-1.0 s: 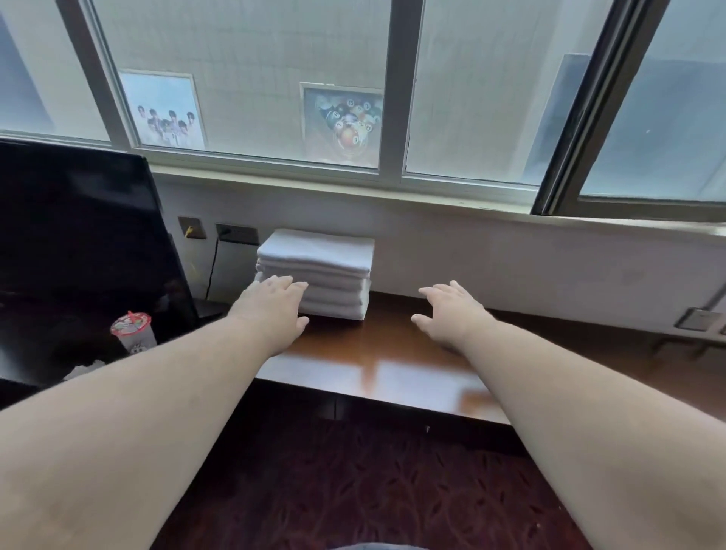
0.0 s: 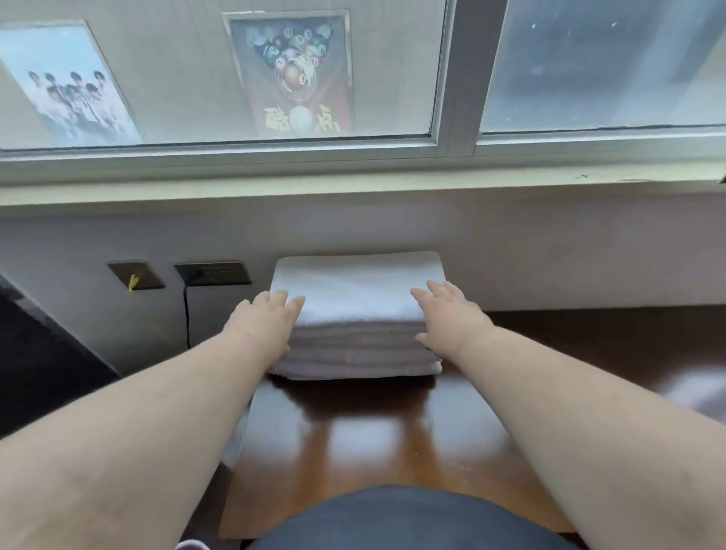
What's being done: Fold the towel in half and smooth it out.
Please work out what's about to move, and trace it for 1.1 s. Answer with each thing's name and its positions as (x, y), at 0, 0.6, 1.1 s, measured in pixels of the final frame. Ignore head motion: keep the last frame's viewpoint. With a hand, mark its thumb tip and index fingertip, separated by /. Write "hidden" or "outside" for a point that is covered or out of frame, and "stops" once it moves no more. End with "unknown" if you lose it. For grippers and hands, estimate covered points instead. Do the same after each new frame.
left hand: (288, 344)/(297, 297) (263, 293)/(308, 265) (293, 327)/(307, 284)
right hand: (421, 333)/(416, 288) (427, 312)/(404, 279) (426, 318)/(403, 279)

